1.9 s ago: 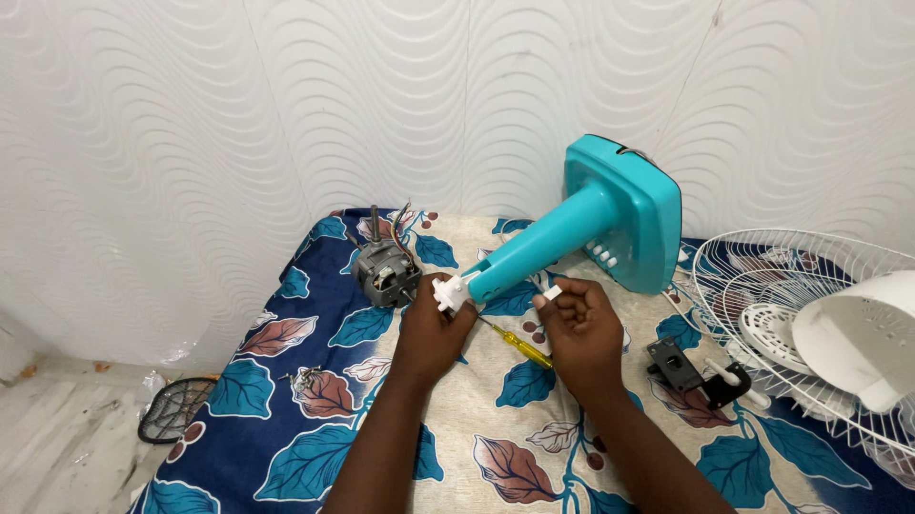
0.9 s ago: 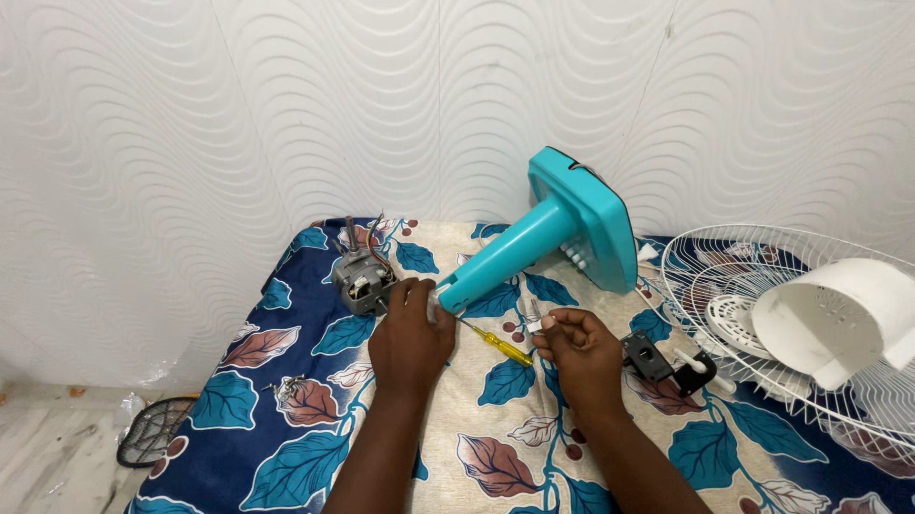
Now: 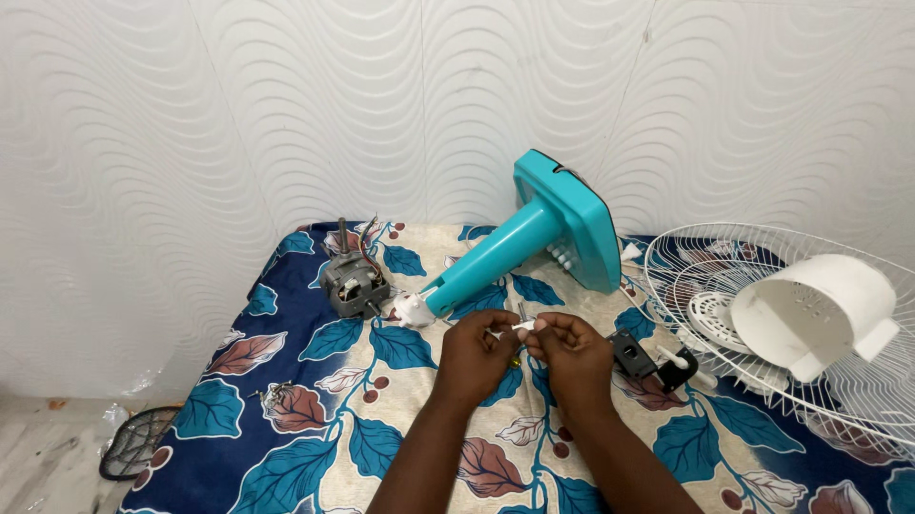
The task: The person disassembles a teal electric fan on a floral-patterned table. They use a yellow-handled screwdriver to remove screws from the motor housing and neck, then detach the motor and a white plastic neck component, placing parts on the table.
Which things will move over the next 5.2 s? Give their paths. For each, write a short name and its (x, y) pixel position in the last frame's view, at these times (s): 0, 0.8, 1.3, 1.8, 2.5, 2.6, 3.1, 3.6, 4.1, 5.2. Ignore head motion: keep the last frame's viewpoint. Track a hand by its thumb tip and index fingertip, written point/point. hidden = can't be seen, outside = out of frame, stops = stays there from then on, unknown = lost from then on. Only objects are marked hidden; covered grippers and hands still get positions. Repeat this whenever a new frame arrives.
small white plastic piece: (523, 327) (569, 361) (613, 390) (641, 397) (647, 398) (644, 398) (644, 398) (642, 397) (642, 400) (639, 405)
left hand: (523, 335)/(517, 322) (563, 369)/(562, 351) (615, 398)/(616, 382) (639, 408)/(641, 389) (642, 406)/(639, 388) (640, 407)/(637, 389) (639, 407)/(634, 391) (636, 406)/(632, 390) (636, 406)/(634, 389) (446, 309)/(433, 295)
right hand: (539, 325)/(537, 321) (589, 368)/(586, 363) (634, 399)/(628, 397) (661, 410)/(658, 407) (666, 412)/(661, 406) (665, 414)/(662, 410) (661, 412)/(659, 413) (660, 413)/(656, 410) (658, 417)/(656, 415) (548, 388)/(552, 373)

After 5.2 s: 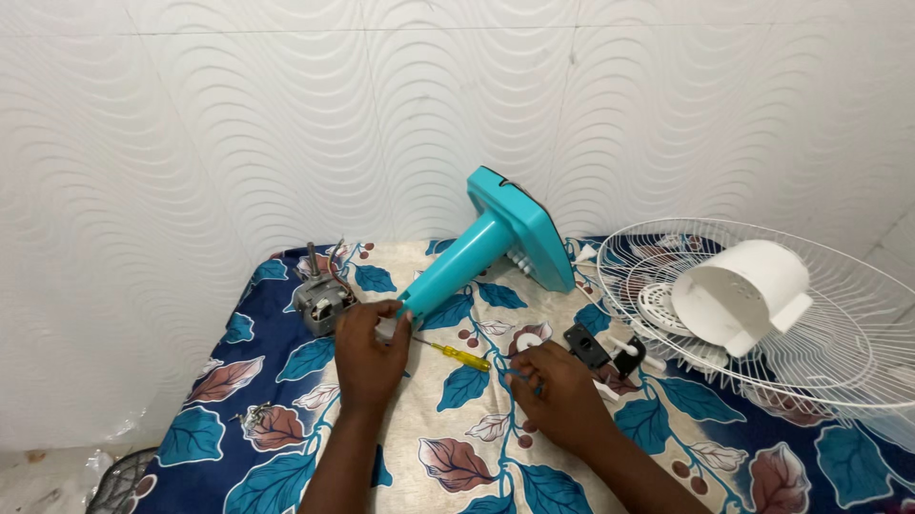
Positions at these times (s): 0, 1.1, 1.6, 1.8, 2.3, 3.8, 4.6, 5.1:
teal fan base with stand: (493, 238) (495, 238) (487, 235) (487, 236) (473, 231) (481, 236) (491, 242) (484, 239)
yellow-handled screwdriver: (455, 353) (449, 346) (451, 348) (449, 348) (435, 337) (454, 342) (448, 353) (442, 357)
left hand: (409, 317)/(396, 305) (411, 332)/(391, 302) (417, 332)/(394, 307) (417, 330)/(392, 303) (418, 334)/(388, 310) stops
right hand: (510, 383)/(514, 369) (454, 354)/(456, 352) (452, 355)/(457, 351) (445, 353)/(455, 350) (437, 330)/(442, 370) (445, 343)/(446, 341) (443, 356)/(451, 353) (436, 362)/(440, 347)

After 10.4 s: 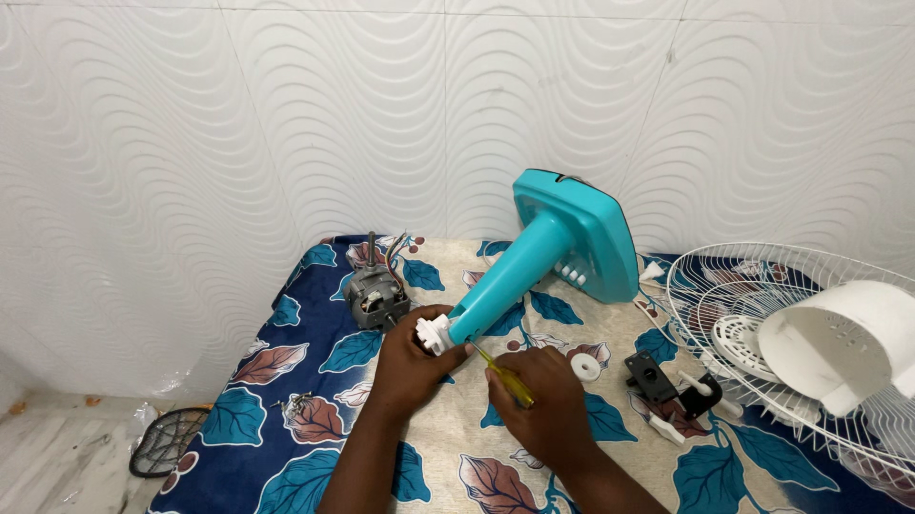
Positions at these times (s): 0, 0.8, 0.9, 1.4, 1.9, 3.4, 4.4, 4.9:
left hand: (472, 352)/(455, 313) (471, 352)/(448, 316) (471, 353)/(451, 319) (470, 350)/(450, 317) (464, 330)/(454, 320) stops

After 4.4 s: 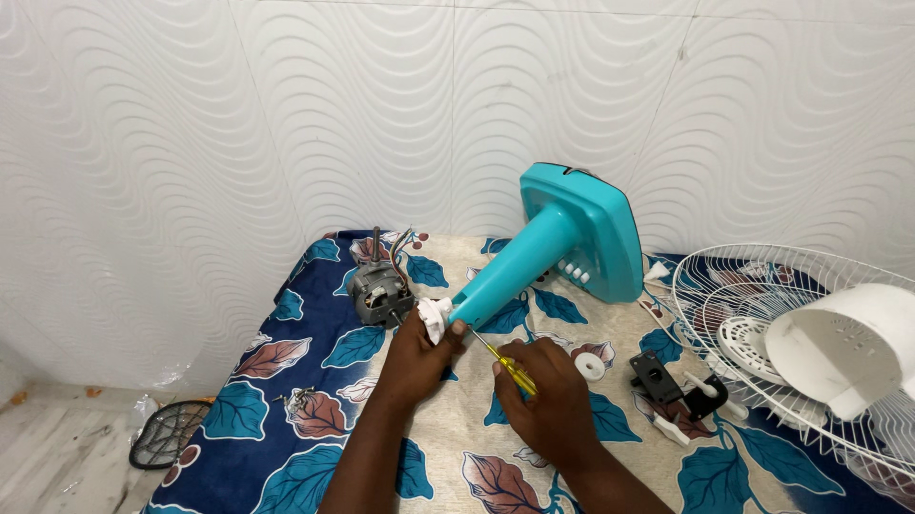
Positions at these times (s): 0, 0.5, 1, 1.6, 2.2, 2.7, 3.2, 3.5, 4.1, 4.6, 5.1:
yellow-handled screwdriver: (505, 363) (504, 358) (501, 356) (502, 357) (502, 356) (502, 349) (500, 347) (505, 340) stops
right hand: (495, 369)/(502, 354) (499, 367)/(498, 347) (500, 359)/(498, 343) (494, 364)/(500, 343) (496, 366)/(500, 348) (503, 358)/(503, 343) (506, 350)/(499, 342) stops

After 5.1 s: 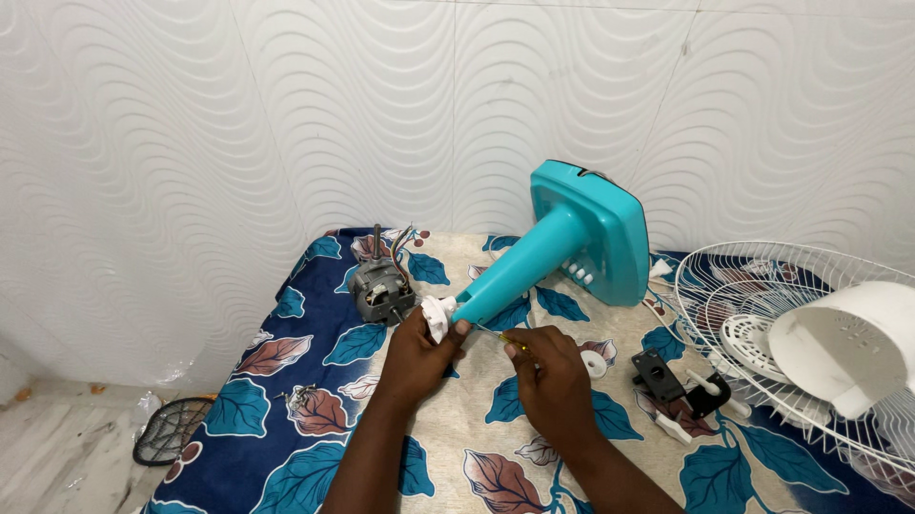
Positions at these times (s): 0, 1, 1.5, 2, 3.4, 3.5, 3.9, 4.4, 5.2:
teal fan base with stand: (562, 240) (539, 239) (538, 239) (568, 252) stops
white plastic neck joint: (437, 316) (431, 323) (430, 326) (443, 331) (455, 343) (455, 343) (456, 339) (445, 327) (437, 321)
yellow-handled screwdriver: (510, 340) (521, 337) (522, 338) (519, 346) (509, 387) (509, 387) (509, 390) (518, 383) (513, 378)
left hand: (469, 323)/(458, 313) (464, 328)/(453, 306) (464, 331)/(453, 311) (474, 339)/(459, 323) (491, 375)/(471, 339) (491, 376)/(473, 340) (488, 372)/(471, 336) (482, 346)/(460, 318) (459, 331)/(453, 313)
right hand: (509, 347)/(507, 336) (515, 342)/(511, 334) (514, 343)/(512, 335) (501, 349)/(509, 342) (489, 373)/(495, 354) (488, 373)/(495, 356) (489, 379)/(499, 363) (497, 371)/(504, 355) (495, 380)/(493, 309)

